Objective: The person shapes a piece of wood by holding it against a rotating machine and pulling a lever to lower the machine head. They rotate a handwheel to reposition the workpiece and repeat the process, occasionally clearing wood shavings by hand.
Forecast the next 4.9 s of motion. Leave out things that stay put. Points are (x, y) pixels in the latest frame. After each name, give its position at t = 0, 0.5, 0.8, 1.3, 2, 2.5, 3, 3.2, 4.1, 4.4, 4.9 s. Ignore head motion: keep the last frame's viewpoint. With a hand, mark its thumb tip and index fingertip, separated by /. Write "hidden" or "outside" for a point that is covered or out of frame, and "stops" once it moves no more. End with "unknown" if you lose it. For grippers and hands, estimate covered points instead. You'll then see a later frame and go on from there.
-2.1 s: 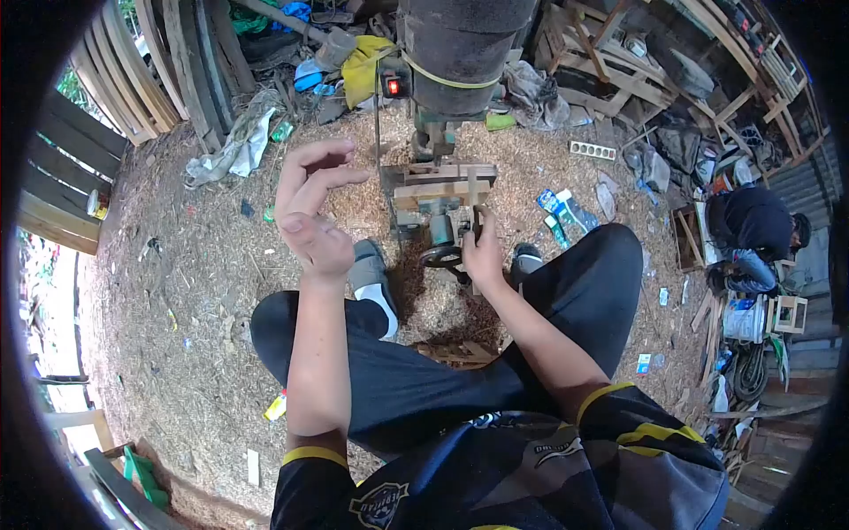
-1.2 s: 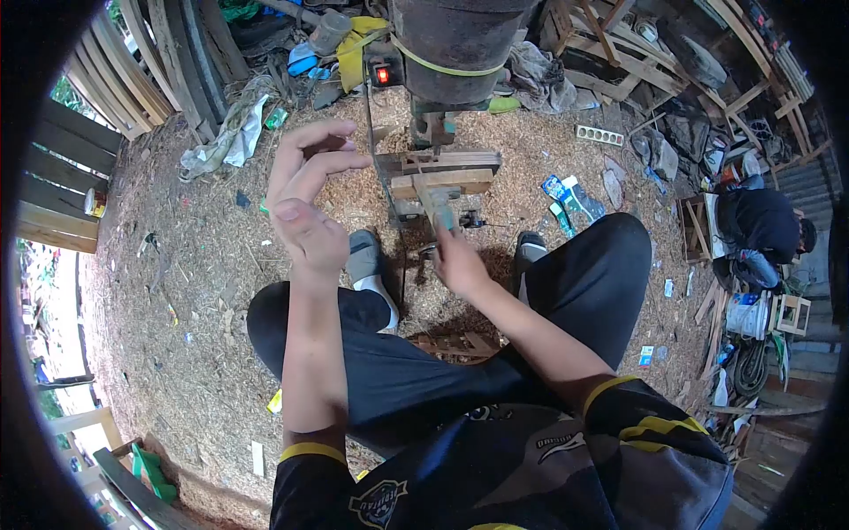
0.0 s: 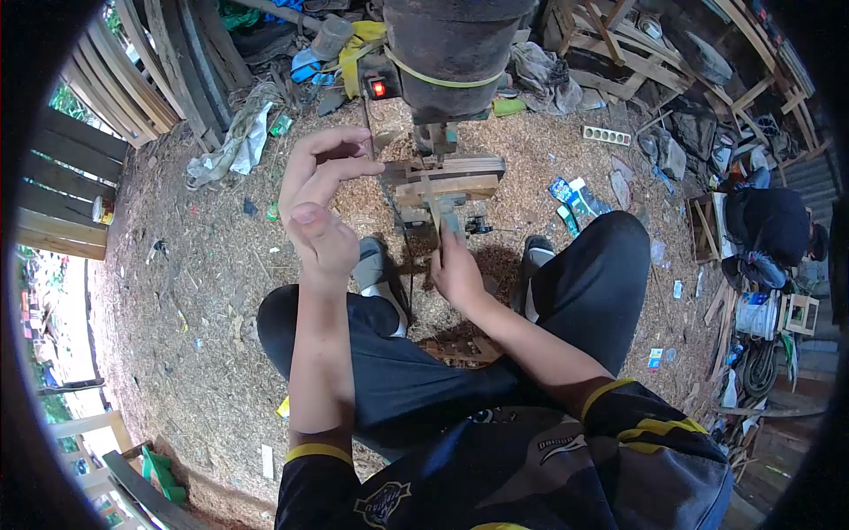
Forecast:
thin wooden stick: (435, 217) (459, 247) (499, 290) (559, 190) (487, 193) (471, 188) (466, 174) (466, 172) (447, 166) stops
left hand: (292, 215)/(374, 165) (307, 192)/(399, 162) (418, 147)/(488, 144) (393, 134)/(453, 128) (372, 116)/(401, 135) (342, 120)/(382, 136) (279, 135)/(337, 136) (280, 125)/(327, 122) (303, 112)/(335, 116) (286, 117)/(329, 116) (287, 114)/(332, 116)
right hand: (434, 256)/(444, 221) (468, 268)/(449, 260) (492, 291)/(494, 265) (535, 193)/(534, 187) (480, 198)/(474, 185) (466, 195)/(466, 182) (456, 180)/(451, 170) (453, 176)/(449, 165) (437, 172)/(434, 163) stops

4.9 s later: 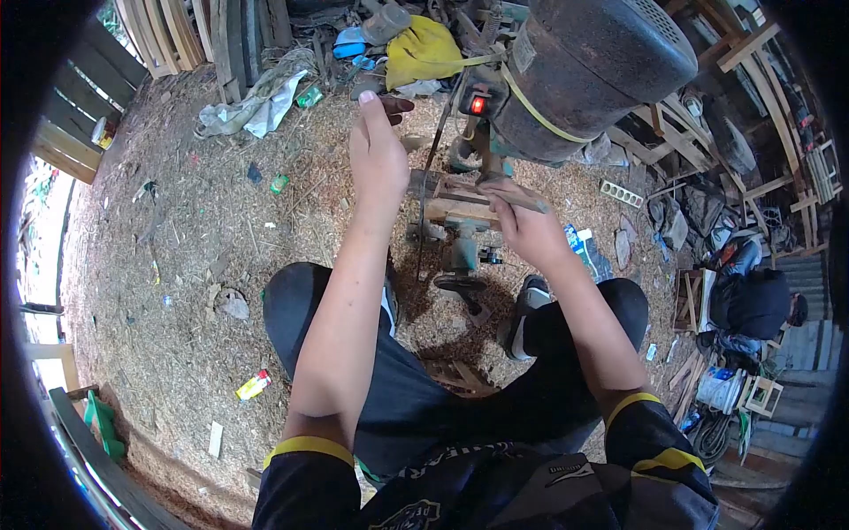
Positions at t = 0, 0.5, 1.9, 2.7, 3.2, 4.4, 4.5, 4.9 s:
thin wooden stick: (507, 197) (494, 203) (477, 184) (479, 185) (478, 184) (482, 213) (500, 206) (498, 199)
left hand: (364, 93)/(404, 111) (353, 93)/(399, 107) (316, 104)/(368, 109) (311, 104)/(365, 109) (331, 83)/(378, 98) (382, 63)/(410, 87) (376, 59)/(406, 80) (369, 58)/(400, 81)
right hand: (493, 203)/(490, 191) (479, 207)/(475, 195) (465, 190)/(467, 180) (464, 188)/(469, 179) (453, 183)/(455, 175) (461, 193)/(459, 180) (469, 188)/(467, 174) (476, 184)/(473, 179)

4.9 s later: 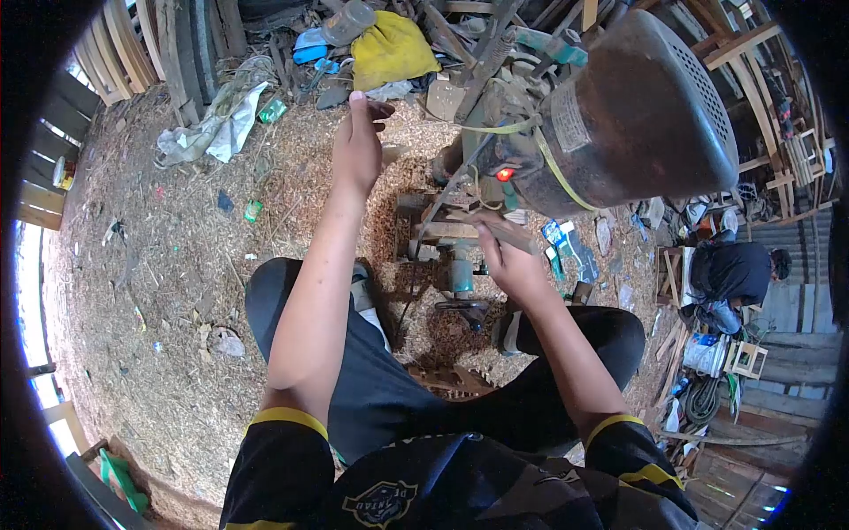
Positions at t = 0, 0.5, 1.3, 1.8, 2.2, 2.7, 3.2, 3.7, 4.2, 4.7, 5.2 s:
thin wooden stick: (500, 232) (497, 224) (509, 240) (403, 337) stops
left hand: (355, 92)/(390, 112) (377, 101)/(402, 126) (304, 159)/(349, 161) (290, 259)/(352, 209) (301, 224)/(346, 201) (320, 169)/(365, 171) (352, 161)/(400, 166) (426, 181)/(430, 171) (327, 197)/(358, 160) (458, 249)/(428, 177) (579, 319)/(599, 298)
right hand: (484, 229)/(479, 221) (490, 229)/(484, 222) (516, 276)/(510, 273) (457, 349)/(460, 332) (462, 317)/(475, 317) (450, 326)/(462, 326) (445, 324)/(455, 324) (446, 323)/(455, 324) (443, 325)/(455, 326) (448, 334)/(460, 330) (639, 111)/(618, 108)

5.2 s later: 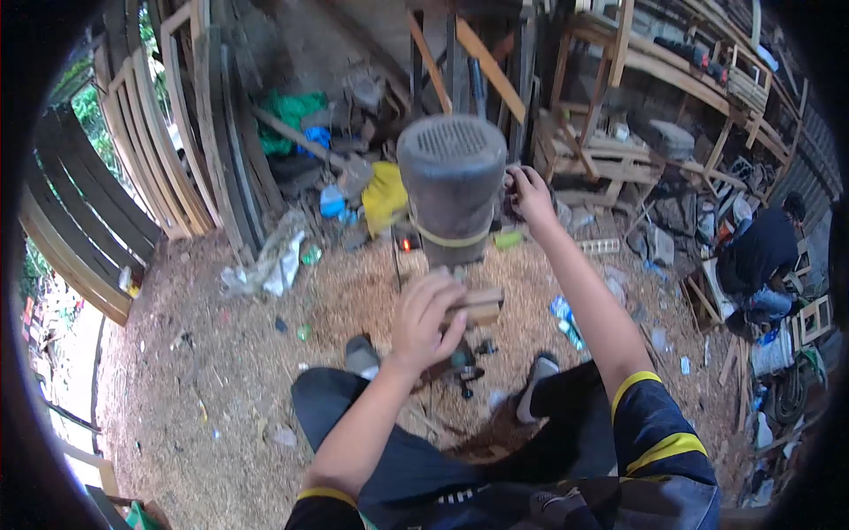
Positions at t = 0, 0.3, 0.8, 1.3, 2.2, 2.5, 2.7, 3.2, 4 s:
green lever with black grip: (478, 90) (486, 84) (490, 76) (535, 145) (549, 196) (551, 198) (555, 200) (569, 220) (522, 269)
left hand: (461, 312)/(460, 290) (480, 330)/(479, 317) (494, 326)/(500, 288) (460, 265)/(434, 218) (458, 239)/(443, 197) (457, 240)/(443, 197) (456, 238)/(446, 195) (456, 247)/(443, 201) (412, 254)/(427, 216)
right hand: (514, 168)/(507, 175) (491, 49)/(464, 63) (485, 36)/(478, 57) (520, 83)/(525, 111) (538, 136)/(536, 165) (545, 145)/(537, 170) (548, 156)/(539, 181) (570, 246)/(561, 260) (525, 251)/(526, 309)

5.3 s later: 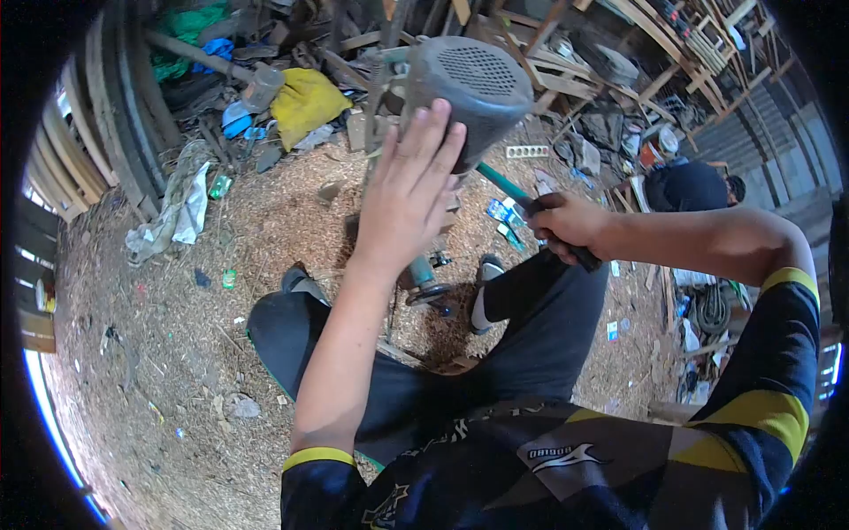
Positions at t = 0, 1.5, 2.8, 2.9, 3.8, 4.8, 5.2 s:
green lever with black grip: (527, 203) (520, 213) (504, 236) (499, 233) (497, 223) (473, 228) (471, 230)
left hand: (449, 180)/(463, 125) (457, 139)/(410, 109) (466, 160)/(415, 125) (457, 154)/(402, 119) (475, 158)/(451, 112) (454, 190)/(446, 140) (460, 200)/(448, 152)
right hand: (528, 220)/(537, 228) (523, 244)/(546, 261) (507, 282)/(518, 301) (503, 280)/(513, 298) (497, 271)/(501, 284) (481, 280)/(483, 285) (475, 282)/(480, 287)

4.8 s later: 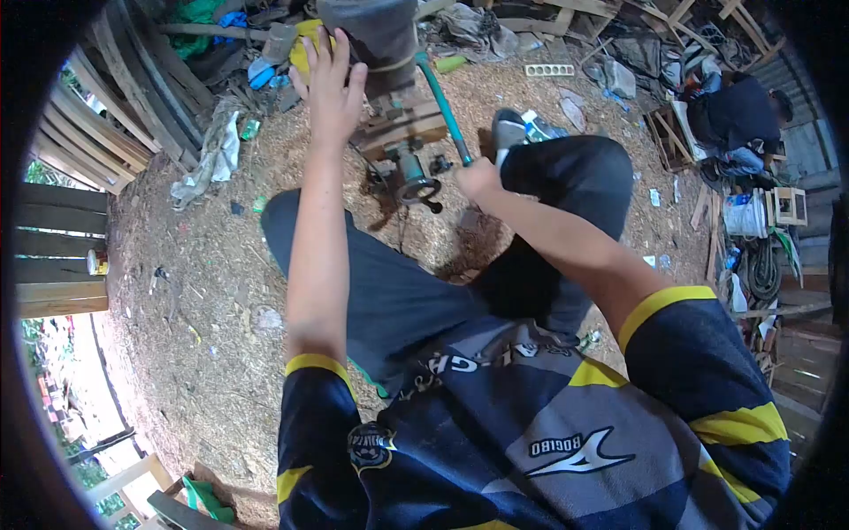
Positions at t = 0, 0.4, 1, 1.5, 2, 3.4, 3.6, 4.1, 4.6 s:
green lever with black grip: (448, 119) (447, 122) (445, 125) (445, 126) (462, 73) outside outside hidden hidden
left hand: (365, 64)/(344, 28) (371, 71)/(348, 36) (348, 85)/(346, 39) (381, 27)/outside (384, 10)/outside outside (344, 13)/outside (297, 47)/(291, 23) (251, 142)/(256, 123)
right hand: (460, 170)/(467, 177) (455, 173)/(465, 181) (451, 178)/(460, 183) (446, 174)/(459, 188) (470, 77)/(472, 88) outside outside (409, 205)/(409, 199) (418, 270)/(414, 261)

